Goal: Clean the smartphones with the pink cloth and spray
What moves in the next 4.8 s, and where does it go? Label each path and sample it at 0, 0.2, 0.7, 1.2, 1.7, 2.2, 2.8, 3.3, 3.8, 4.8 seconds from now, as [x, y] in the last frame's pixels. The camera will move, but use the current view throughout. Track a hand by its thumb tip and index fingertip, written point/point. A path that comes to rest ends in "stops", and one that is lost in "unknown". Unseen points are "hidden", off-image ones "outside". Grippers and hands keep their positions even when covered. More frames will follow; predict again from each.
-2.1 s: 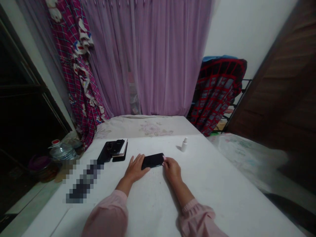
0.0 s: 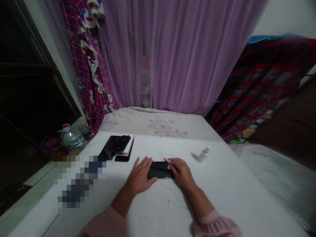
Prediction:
small pink cloth: [167, 161] [162, 161] [166, 162] [166, 161] [164, 161] [166, 160] [161, 161] [167, 160] [168, 160] [158, 163]
right hand: [170, 165]/[166, 163] [166, 164]/[161, 162] [169, 165]/[165, 161] [169, 166]/[164, 164] [166, 168]/[162, 167] [169, 165]/[164, 162] [163, 164]/[159, 159] [169, 163]/[165, 162] [170, 164]/[166, 162] [161, 168]/[157, 165]

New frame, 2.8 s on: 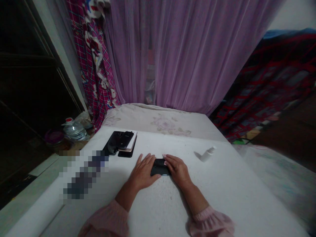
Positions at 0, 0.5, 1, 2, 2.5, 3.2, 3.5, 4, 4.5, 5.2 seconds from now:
small pink cloth: [164, 158] [170, 157] [171, 158] [161, 160] [173, 160] [166, 166] [180, 163] [173, 170] [173, 157] [159, 158]
left hand: [159, 174]/[157, 158] [159, 175]/[158, 158] [159, 175]/[156, 158] [159, 175]/[157, 158] [158, 174]/[156, 158] [158, 174]/[156, 158] [158, 174]/[156, 158] [151, 161]/[151, 153] [167, 183]/[162, 159] [156, 174]/[154, 160]
right hand: [166, 162]/[162, 156] [172, 160]/[168, 159] [173, 162]/[169, 159] [163, 165]/[160, 162] [173, 166]/[170, 163] [168, 174]/[164, 170] [182, 168]/[178, 166] [175, 173]/[169, 171] [177, 159]/[172, 157] [161, 164]/[156, 159]

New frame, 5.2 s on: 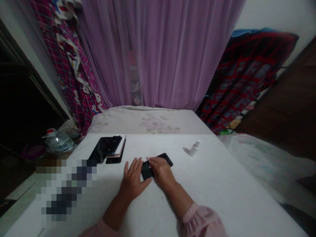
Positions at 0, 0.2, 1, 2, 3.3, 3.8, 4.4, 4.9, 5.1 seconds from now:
smartphone with blue back: [156, 166] [155, 166] [156, 164] [153, 159] [154, 159] [153, 158] [151, 157] stops
small pink cloth: [149, 159] [157, 156] [172, 160] [150, 156] [166, 155] [166, 153] [151, 156] [162, 149] [168, 148]
left hand: [148, 176]/[144, 162] [148, 177]/[144, 162] [149, 174]/[146, 161] [145, 167]/[146, 164] [144, 166]/[146, 164] [145, 167]/[146, 163] [143, 168]/[145, 163] [142, 161]/[143, 156] [149, 156]/[151, 152]
right hand: [151, 165]/[146, 160] [159, 159]/[154, 154] [174, 161]/[170, 157] [153, 164]/[147, 159] [167, 153]/[164, 150] [167, 154]/[164, 151] [153, 163]/[147, 157] [165, 152]/[161, 148] [171, 153]/[169, 148]

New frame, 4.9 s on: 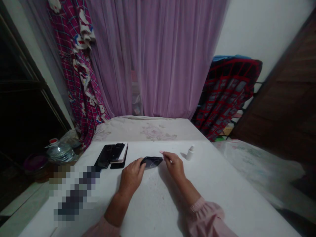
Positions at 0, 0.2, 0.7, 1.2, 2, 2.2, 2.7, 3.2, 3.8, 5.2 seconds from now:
smartphone with blue back: [151, 162] [152, 161] [156, 158] [155, 159] [159, 156] [160, 156] [161, 157] [164, 158] [165, 163] [154, 168]
small pink cloth: [162, 153] [167, 152] [164, 147] [154, 151] [166, 146] [167, 146] [167, 148] [172, 151] [169, 158] [158, 161]
left hand: [144, 163]/[145, 160] [151, 158]/[152, 155] [154, 160]/[155, 155] [151, 163]/[153, 161] [156, 162]/[157, 160] [157, 161]/[160, 155] [160, 161]/[162, 155] [161, 162]/[165, 157] [162, 165]/[167, 162] [147, 170]/[149, 168]
right hand: [165, 156]/[161, 153] [170, 155]/[168, 152] [168, 151]/[164, 146] [161, 157]/[154, 150] [170, 150]/[166, 143] [171, 150]/[167, 143] [173, 152]/[169, 146] [175, 154]/[172, 149] [173, 161]/[169, 156] [162, 165]/[157, 160]

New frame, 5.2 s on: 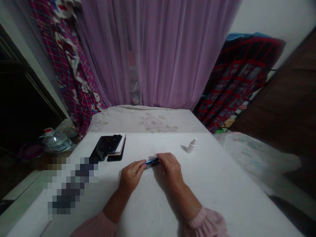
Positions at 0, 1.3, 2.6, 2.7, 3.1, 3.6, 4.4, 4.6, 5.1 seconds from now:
smartphone with blue back: [153, 162] [153, 163] [155, 164] [156, 169] [157, 170] [156, 164] stops
small pink cloth: [157, 155] [163, 154] [171, 157] [172, 157] [172, 159] [168, 157] [164, 156] [165, 159] [163, 156]
left hand: [145, 164]/[147, 162] [144, 168]/[146, 165] [145, 167]/[145, 164] [143, 167]/[144, 163] [155, 177]/[156, 164] [157, 171]/[161, 162] stops
right hand: [161, 159]/[156, 154] [168, 159]/[163, 153] [176, 160]/[172, 156] [176, 161]/[173, 156] [176, 162]/[173, 158] [172, 159]/[167, 155] [167, 157]/[162, 155] [170, 162]/[164, 158] [167, 156]/[162, 154]

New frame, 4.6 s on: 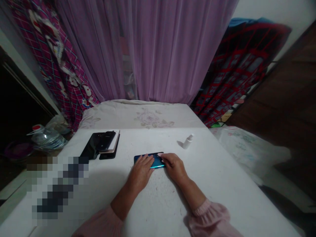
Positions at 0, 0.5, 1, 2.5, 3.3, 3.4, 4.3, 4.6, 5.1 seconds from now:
small pink cloth: [160, 156] [159, 152] [160, 157] [146, 155] [157, 154] [159, 155] [155, 163] [152, 163] [164, 155]
left hand: [153, 167]/[156, 159] [153, 168]/[157, 159] [153, 168]/[156, 159] [146, 169]/[147, 158] [146, 169]/[146, 158] [147, 169]/[147, 158] [145, 168]/[147, 158] [144, 168]/[146, 157] [147, 170]/[146, 156]
right hand: [165, 159]/[159, 155] [162, 153]/[157, 151] [165, 161]/[159, 157] [151, 155]/[146, 153] [160, 155]/[154, 154] [164, 158]/[158, 155] [158, 167]/[153, 164] [156, 168]/[151, 166] [169, 160]/[164, 156]

